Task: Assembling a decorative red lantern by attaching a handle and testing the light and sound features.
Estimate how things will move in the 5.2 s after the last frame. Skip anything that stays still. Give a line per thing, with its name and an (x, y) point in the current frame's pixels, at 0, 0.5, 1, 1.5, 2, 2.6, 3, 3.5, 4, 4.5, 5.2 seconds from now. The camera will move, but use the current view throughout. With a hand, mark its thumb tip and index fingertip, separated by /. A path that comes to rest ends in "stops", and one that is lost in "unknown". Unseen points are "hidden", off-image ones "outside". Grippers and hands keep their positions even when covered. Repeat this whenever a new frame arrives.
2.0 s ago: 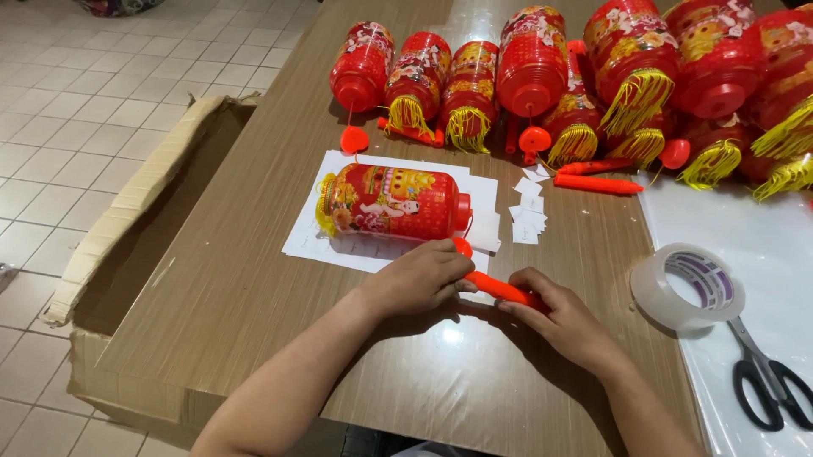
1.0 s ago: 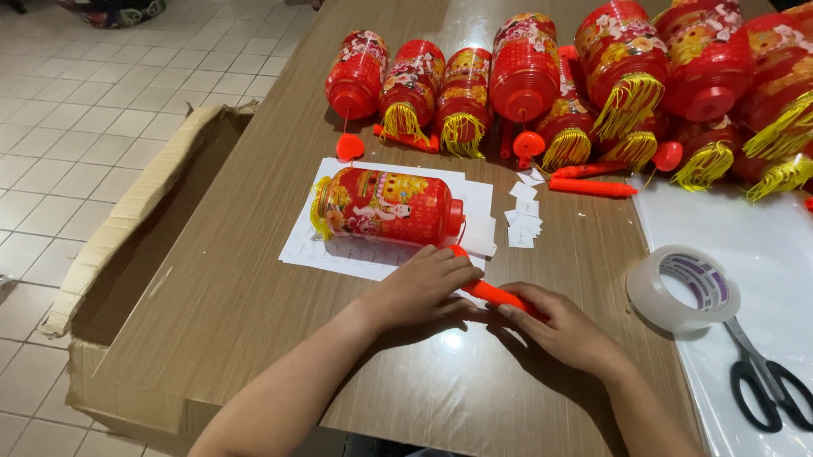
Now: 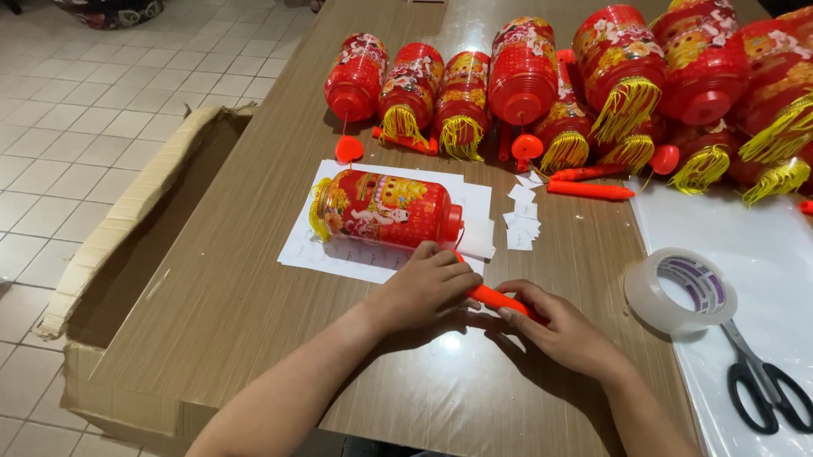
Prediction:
red plastic handle tube: (503, 302) (506, 300) (527, 276) (515, 290) (511, 292) (536, 268) (532, 271) (531, 266) (528, 276) (527, 272) (527, 284)
blue and silver AA battery: hidden hidden (513, 257) (485, 290) (482, 297) (471, 265) (472, 268) (474, 271) (475, 274) (473, 269) (474, 276)
left hand: (477, 308)/(476, 286) (472, 285)/(453, 286) (474, 317)/(471, 295) (484, 310)/(483, 273) (487, 308)/(480, 290) (470, 275)/(468, 260) (471, 280)/(475, 266) (470, 286)/(485, 262) (470, 284)/(477, 274) stops
right hand: (500, 314)/(491, 304) (499, 310)/(499, 287) (516, 291)/(521, 264) (513, 304)/(508, 276) (515, 303)/(507, 279) (525, 282)/(533, 260) (520, 285)/(527, 263) (519, 287)/(527, 266) (518, 289)/(522, 278) stops

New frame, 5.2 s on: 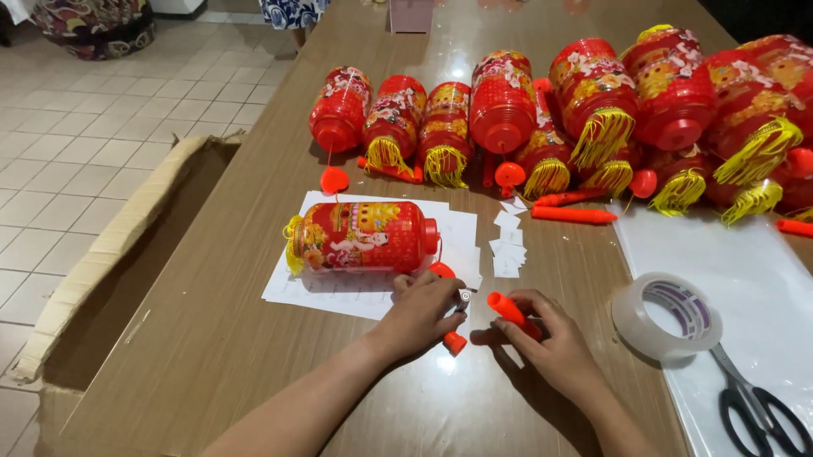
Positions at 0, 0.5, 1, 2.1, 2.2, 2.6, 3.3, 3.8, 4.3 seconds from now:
blue and silver AA battery: (461, 305) (462, 303) (463, 302) (463, 302) (463, 302) (464, 299) (568, 217) (564, 220) (559, 225)
blue and silver AA battery: hidden hidden (480, 342) (418, 282) (416, 280) (416, 279) (436, 301) (439, 302) (458, 322)
left hand: (463, 316)/(463, 297) (458, 299)/(478, 299) (474, 303)/(512, 329) (436, 271)/(427, 284) (432, 268)/(425, 286) (428, 267)/(425, 286) (464, 306)/(444, 300) (468, 310)/(449, 307) (483, 335)/(454, 325)
right hand: (501, 321)/(504, 305) (517, 322)/(515, 298) (529, 312)/(509, 309) (483, 323)/(497, 281) (461, 326)/(478, 277) (455, 310)/(453, 294) (555, 225)/(572, 203) (528, 249)/(546, 221) (466, 346)/(461, 320)

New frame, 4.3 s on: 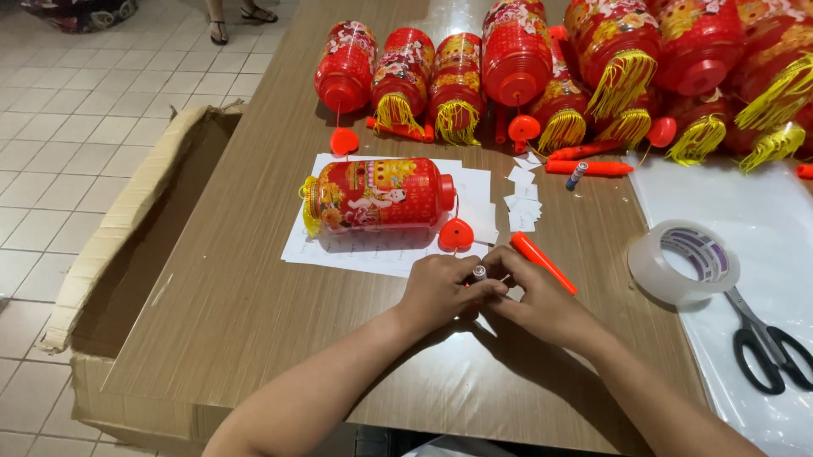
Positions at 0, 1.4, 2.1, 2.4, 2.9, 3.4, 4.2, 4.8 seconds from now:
red plastic handle tube: (542, 263) (542, 263) (514, 261) (515, 259) (515, 258) (519, 266) (523, 265) (525, 261)
blue and silver AA battery: (478, 274) (587, 183) stops
left hand: (502, 287)/(472, 280) (478, 292)/(481, 271) (476, 263)/(481, 244) (477, 264)/(482, 245) (481, 264)/(481, 244) (480, 271)/(482, 249) (477, 265)/(481, 246) (476, 261)/(480, 243)
right hand: (484, 299)/(479, 274) (584, 205)/(612, 191) (512, 273)/(511, 252) (516, 272)/(516, 252) (518, 273)/(518, 251) (515, 276)/(514, 258) (532, 276)/(528, 266) (533, 270)/(537, 255)

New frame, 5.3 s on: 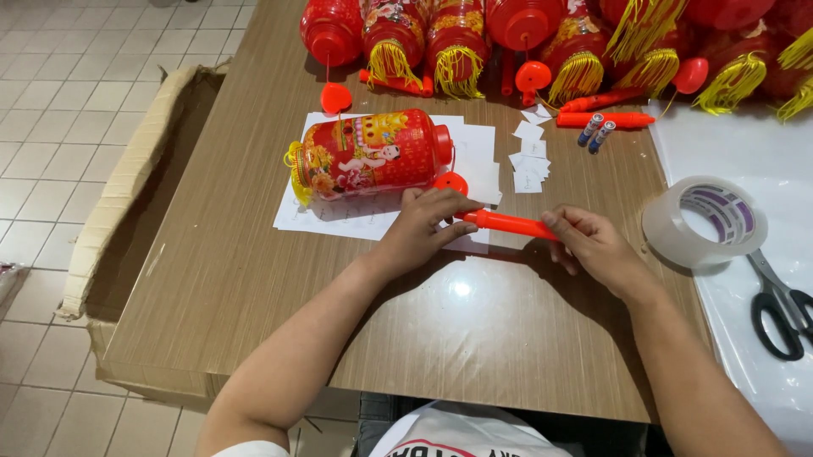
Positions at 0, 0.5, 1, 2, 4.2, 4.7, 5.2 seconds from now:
red lantern with yellow tassel: (370, 152) (370, 152) (370, 152) (361, 138) (361, 148) (348, 148) (342, 148)
red plastic handle tube: (522, 226) (526, 226) (522, 237) (538, 217) (432, 245) (411, 225) (434, 230)
white tissue: (481, 182) (481, 182) (481, 182) (481, 182) (481, 182) (491, 159) (502, 133)
left hand: (477, 228)/(482, 207) (476, 228)/(481, 208) (478, 230)/(484, 211) (383, 173)/(379, 110) (411, 171)/(452, 180) (389, 154)/(432, 142) (418, 174)/(437, 166)
right hand: (545, 220)/(540, 231) (534, 243)/(536, 222) (534, 247)/(532, 247) (554, 223)/(537, 242) (807, 164)/outside (439, 192)/(443, 168) (548, 132)/(555, 140)

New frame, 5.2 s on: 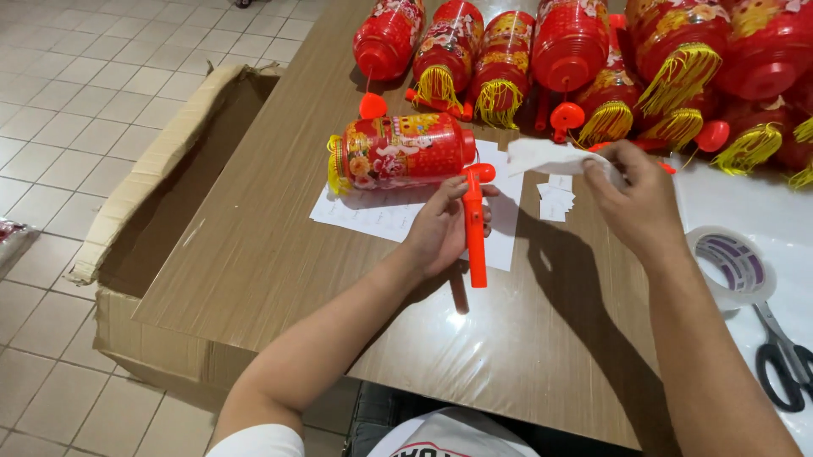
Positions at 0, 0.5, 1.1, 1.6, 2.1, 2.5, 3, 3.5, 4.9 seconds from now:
red lantern with yellow tassel: (403, 150) (404, 168) (408, 178) (408, 178) (409, 178) (402, 175) (391, 159) (394, 156) (391, 152)
red plastic handle tube: (475, 236) (500, 229) (553, 314) (552, 283) (520, 280) (504, 265) (510, 272) (515, 266) (511, 242)
white tissue: (549, 157) (532, 234) (527, 289) (518, 228) (519, 227) (488, 222) (492, 219) (495, 212) (501, 225)
left hand: (465, 184)/(481, 180) (499, 218)/(495, 219) (521, 271)/(525, 245) (503, 220)/(499, 227) (530, 227)/(521, 242) (495, 198)/(514, 212) (497, 204)/(514, 215) (495, 202)/(507, 208) (489, 207)/(509, 213)
right hand: (589, 163)/(594, 172) (505, 272)/(509, 237) (539, 260)/(538, 243) (549, 246)/(546, 242) (505, 268)/(514, 251) (507, 269)/(488, 261) (509, 264)/(492, 262) (513, 266)/(506, 260) (519, 255)/(505, 272)

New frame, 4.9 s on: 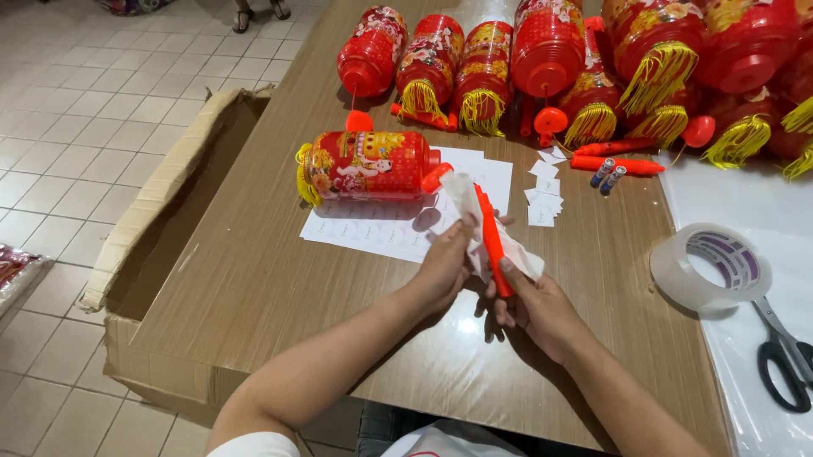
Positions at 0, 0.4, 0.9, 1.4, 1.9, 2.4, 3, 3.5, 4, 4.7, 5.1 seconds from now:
red lantern with yellow tassel: (370, 166) (369, 173) (414, 199) (418, 192) (427, 180) (439, 170) (464, 159) (473, 160) (479, 157) stops
red plastic handle tube: (494, 248) (483, 264) (543, 244) (514, 259) (515, 253) (514, 251) (543, 264) (540, 257) (536, 247) (545, 255) (551, 261)
white tissue: (483, 231) (493, 226) (528, 262) (513, 240) (514, 233) (513, 232) (536, 312) (533, 289) (494, 260) (498, 281) (506, 294)
left hand: (470, 215)/(493, 219) (490, 226)/(504, 238) (520, 272)/(505, 274) (501, 247)/(493, 279) (496, 244)/(481, 246) (492, 243)/(480, 233) (513, 292)/(536, 272) (498, 271)/(526, 244) (482, 247)/(495, 225) (501, 275)/(523, 259) (515, 294)/(532, 278)
right hand: (502, 261)/(491, 278) (487, 260)/(471, 301) (538, 253)/(530, 244) (549, 233)/(537, 243) (555, 228)/(544, 244) (548, 240)/(538, 252) (556, 217)/(563, 274) (554, 214)/(524, 248) (570, 222)/(552, 255) (572, 222)/(551, 252) (575, 220)/(555, 248)

